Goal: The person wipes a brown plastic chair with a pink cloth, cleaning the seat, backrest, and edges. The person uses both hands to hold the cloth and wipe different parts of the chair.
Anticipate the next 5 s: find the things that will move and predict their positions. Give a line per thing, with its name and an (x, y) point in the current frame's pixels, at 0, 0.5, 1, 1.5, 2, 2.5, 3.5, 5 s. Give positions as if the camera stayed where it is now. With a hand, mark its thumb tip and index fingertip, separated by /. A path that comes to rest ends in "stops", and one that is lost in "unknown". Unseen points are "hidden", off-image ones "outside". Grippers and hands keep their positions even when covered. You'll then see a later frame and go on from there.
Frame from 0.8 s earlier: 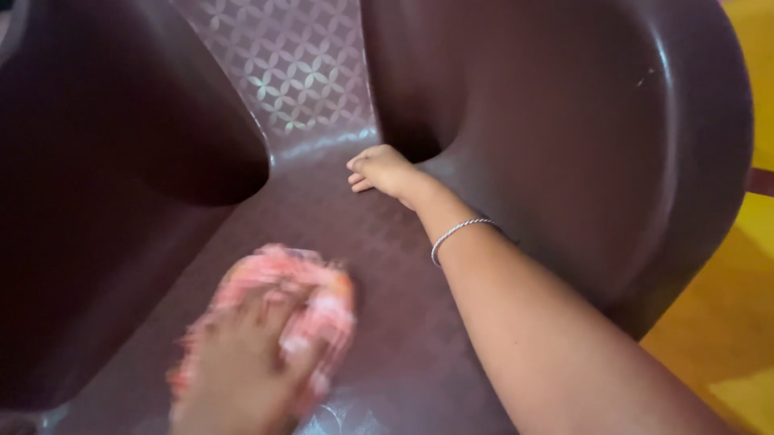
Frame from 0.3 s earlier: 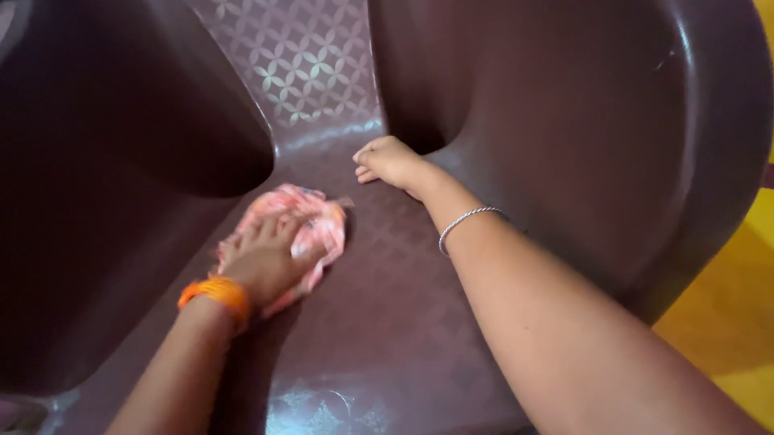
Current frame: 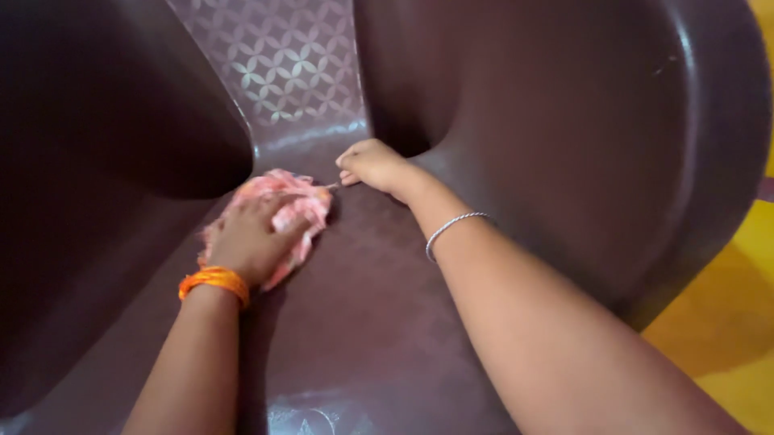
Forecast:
pink patterned cloth: (269, 225) (262, 247) (315, 201) (302, 208) (299, 219) (303, 232) (247, 302) (260, 278)
left hand: (310, 223)/(289, 197) (99, 161)/(161, 148) (55, 167)/(152, 182) (43, 163)/(160, 175) (68, 156)/(178, 183) (72, 155)/(181, 182) (86, 155)/(192, 185) (97, 167)/(195, 194)
right hand: (336, 160)/(334, 167) (211, 227)/(237, 189) (282, 223)/(280, 211) (279, 238)/(271, 207) (247, 264)/(264, 213) (244, 301)/(245, 256) (220, 292)/(216, 264) (224, 288)/(226, 257)

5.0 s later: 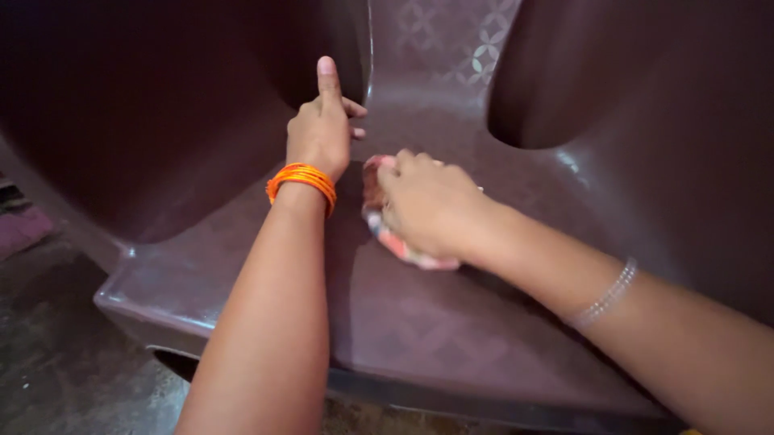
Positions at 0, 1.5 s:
pink patterned cloth: (411, 215) (425, 198)
right hand: (382, 212)/(382, 185) (384, 233)/(388, 203)

